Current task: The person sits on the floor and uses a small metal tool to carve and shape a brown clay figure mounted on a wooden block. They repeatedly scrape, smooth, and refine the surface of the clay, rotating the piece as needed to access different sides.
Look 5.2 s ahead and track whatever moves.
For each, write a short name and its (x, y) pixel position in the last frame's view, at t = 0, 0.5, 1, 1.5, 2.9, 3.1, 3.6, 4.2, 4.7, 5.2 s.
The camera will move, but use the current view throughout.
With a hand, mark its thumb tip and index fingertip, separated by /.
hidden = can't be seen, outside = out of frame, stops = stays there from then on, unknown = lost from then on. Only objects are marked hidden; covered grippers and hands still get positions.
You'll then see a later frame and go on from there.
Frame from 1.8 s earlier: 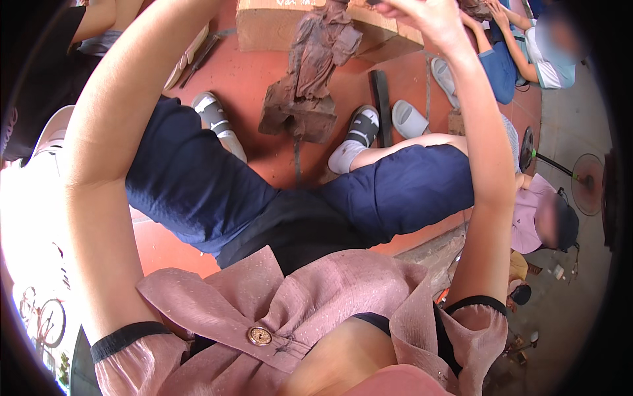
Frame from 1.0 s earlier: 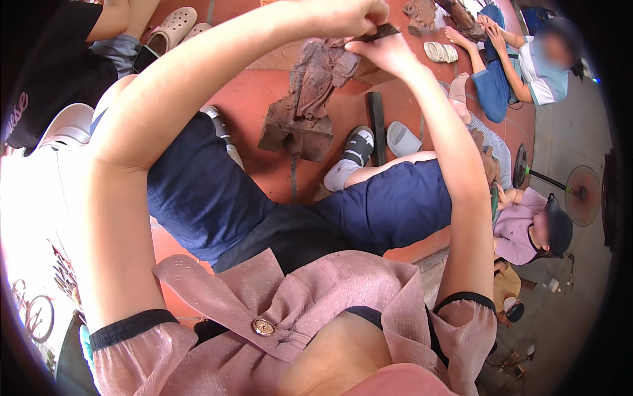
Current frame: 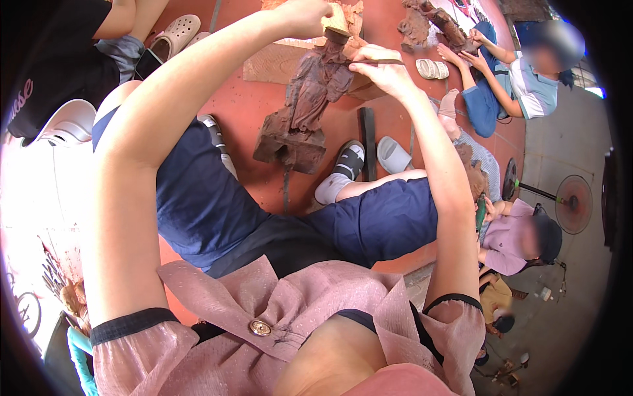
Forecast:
dark brown carved figure: (307, 104) (313, 95) (313, 96) (313, 96) (312, 96) (313, 96) (312, 95) (316, 98) (319, 93) (320, 90)
flat metal carving tool: (378, 61) (394, 83) (374, 105) (358, 99) (357, 99) (359, 105) (353, 103) (354, 108) (386, 119) (388, 93)
left hand: (323, 30)/(328, 19) (324, 94)/(286, 59) (322, 111)/(292, 89) (323, 111)/(293, 89) (323, 111)/(292, 89) (323, 111)/(290, 89) (323, 112)/(292, 89) (319, 111)/(288, 90) (322, 102)/(281, 74) (333, 95)/(287, 66)
right hand: (353, 68)/(356, 64) (366, 71)/(373, 70) (358, 88)/(358, 81) (350, 85)/(349, 78) (347, 92)/(347, 83) (349, 91)/(350, 82) (344, 91)/(344, 83) (343, 94)/(344, 86) (375, 106)/(373, 99) (370, 85)/(376, 75)

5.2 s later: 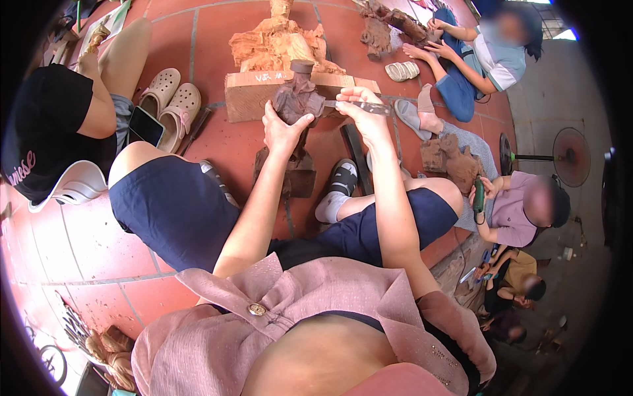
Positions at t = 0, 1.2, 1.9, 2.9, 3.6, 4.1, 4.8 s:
dark brown carved figure: (297, 119) (295, 123) (292, 124) (277, 136) (275, 134) (285, 129) (287, 127)
flat metal carving tool: (358, 106) (359, 83) (364, 92) (352, 110) (330, 128) (339, 124) (333, 144)
left hand: (311, 120)/(265, 102) (307, 124)/(269, 103) (300, 122)/(266, 101) (282, 127)/(254, 94) (280, 161)/(259, 123) (287, 163)/(265, 127) (290, 162)/(267, 127)
right hand: (341, 103)/(343, 93) (336, 96)/(338, 92) (340, 93)/(340, 88) (338, 100)/(337, 100) (322, 111)/(325, 111) (323, 107)/(329, 110) (320, 125)/(319, 121)

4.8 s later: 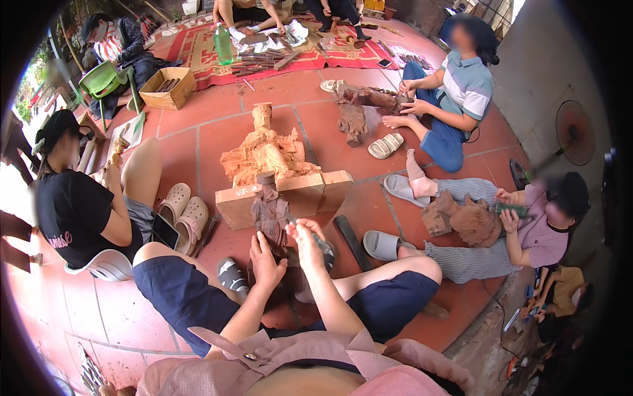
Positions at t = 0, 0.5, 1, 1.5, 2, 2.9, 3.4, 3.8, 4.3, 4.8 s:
flat metal carving tool: (315, 239) (313, 222) (317, 236) (322, 236) (310, 238) (322, 250) (317, 250) (312, 248) (321, 252) (315, 243)
left hand: (283, 260)/(257, 231) (280, 260)/(257, 231) (281, 261)/(258, 231) (279, 260)/(256, 231) (277, 258)/(255, 230) (285, 215)/(273, 205) (290, 243)/(295, 237) (306, 262)/(304, 260) (312, 269)/(309, 266) (310, 262)/(307, 259)
right hand: (299, 224)/(298, 220) (303, 216)/(304, 213) (304, 223)/(305, 222) (305, 226)/(306, 224) (298, 227)/(297, 226) (306, 238)/(305, 237) (299, 245)/(297, 246) (309, 240)/(310, 238) (333, 221)/(331, 225) (331, 229)/(329, 226)

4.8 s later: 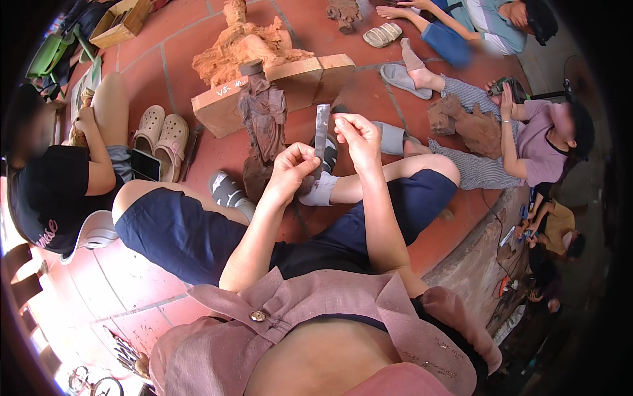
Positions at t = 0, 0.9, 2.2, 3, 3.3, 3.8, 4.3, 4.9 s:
flat metal carving tool: (320, 137) (315, 141) (293, 133) (308, 127) (309, 124) (309, 118) (311, 124) (313, 124)
left hand: (317, 160)/(313, 157) (313, 151)/(310, 155) (291, 135)/(297, 142) (288, 141)/(291, 145) stops
right hand: (339, 119)/(335, 116) (313, 132)/(302, 119) (300, 121)/(291, 111) (288, 112)/(295, 108) stops

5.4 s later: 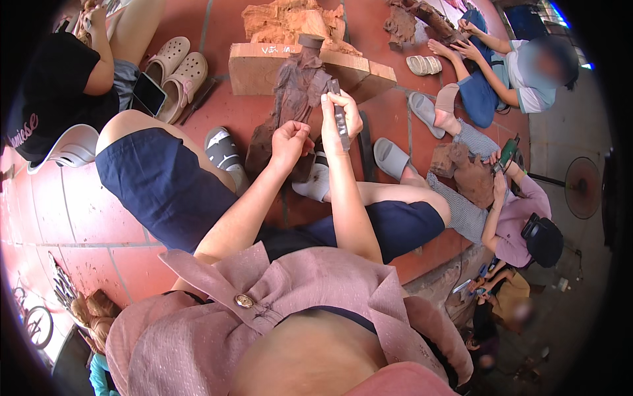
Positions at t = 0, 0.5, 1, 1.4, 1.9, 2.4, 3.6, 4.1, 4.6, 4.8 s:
flat metal carving tool: (339, 116) (341, 116) (340, 122) (343, 136) (338, 116) (343, 123) (347, 131) (344, 133) (347, 120) (344, 121)
right hand: (325, 99)/(332, 99) (325, 99)/(331, 99) (324, 104)/(330, 104) (325, 117)/(330, 114) (327, 102)/(333, 103) (334, 108)/(333, 104) (337, 107)/(333, 102) (334, 108)/(329, 103) (340, 107)/(336, 102) (335, 104)/(332, 99)

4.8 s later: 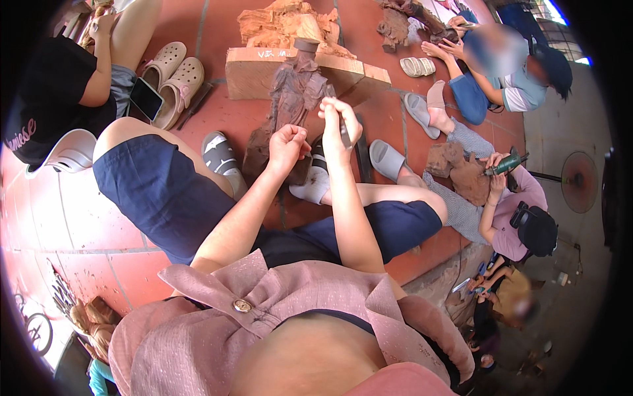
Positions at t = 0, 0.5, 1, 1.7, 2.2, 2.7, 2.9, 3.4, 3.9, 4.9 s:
flat metal carving tool: (340, 123) (335, 121) (330, 124) (328, 126) (343, 127) (340, 122) (342, 114) (340, 125) (339, 150) (325, 150)
right hand: (331, 106)/(328, 101) (327, 106)/(325, 102) (325, 110)/(323, 107) (318, 115)/(316, 112) (330, 116)/(331, 111) (329, 110)/(327, 107) (331, 105)/(330, 101) (327, 111)/(326, 107) (328, 136)/(326, 132) (320, 149)/(328, 137)

